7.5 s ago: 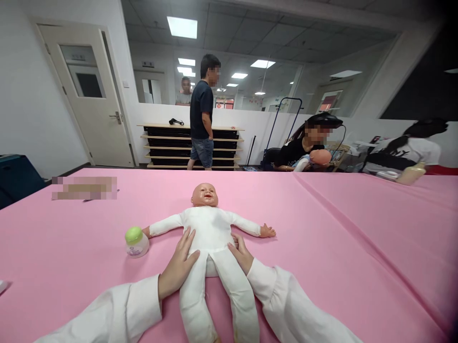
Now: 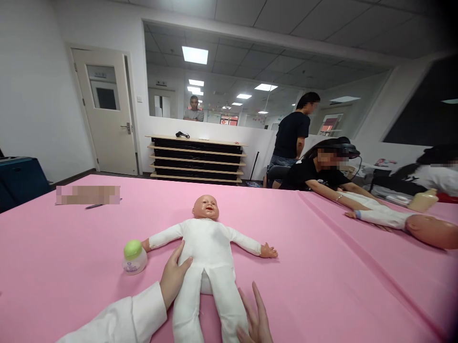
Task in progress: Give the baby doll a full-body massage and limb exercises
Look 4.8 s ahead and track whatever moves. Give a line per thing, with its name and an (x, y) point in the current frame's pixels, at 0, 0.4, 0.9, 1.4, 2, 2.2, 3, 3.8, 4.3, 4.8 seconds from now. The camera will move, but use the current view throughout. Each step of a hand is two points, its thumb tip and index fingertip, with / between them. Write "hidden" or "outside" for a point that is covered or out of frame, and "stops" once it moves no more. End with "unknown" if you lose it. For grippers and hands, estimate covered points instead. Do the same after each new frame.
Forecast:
left hand: (191, 255)/(186, 239) (199, 278)/(199, 250) (204, 214)/(198, 202) (210, 196)/(206, 190) (208, 200)/(206, 193) (203, 198)/(205, 193) (202, 199)/(205, 194) (201, 199)/(205, 194) (206, 200)/(206, 194) (201, 200)/(205, 195)

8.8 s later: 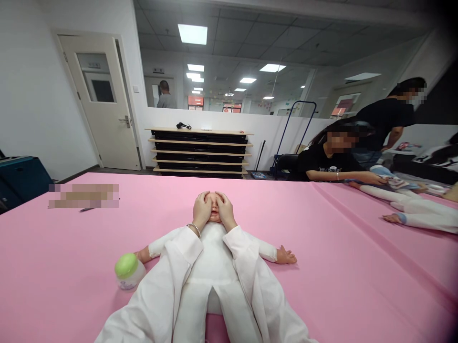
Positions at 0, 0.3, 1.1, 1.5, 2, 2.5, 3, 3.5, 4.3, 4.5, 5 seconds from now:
left hand: (209, 198)/(210, 192) (206, 200)/(210, 192) (206, 200)/(210, 193) (209, 197)/(210, 192) (209, 199)/(210, 192) (205, 200)/(210, 192) (206, 199)/(209, 192) (215, 214)/(204, 197) (212, 212)/(203, 198) (215, 217)/(203, 198) (215, 217)/(203, 198)

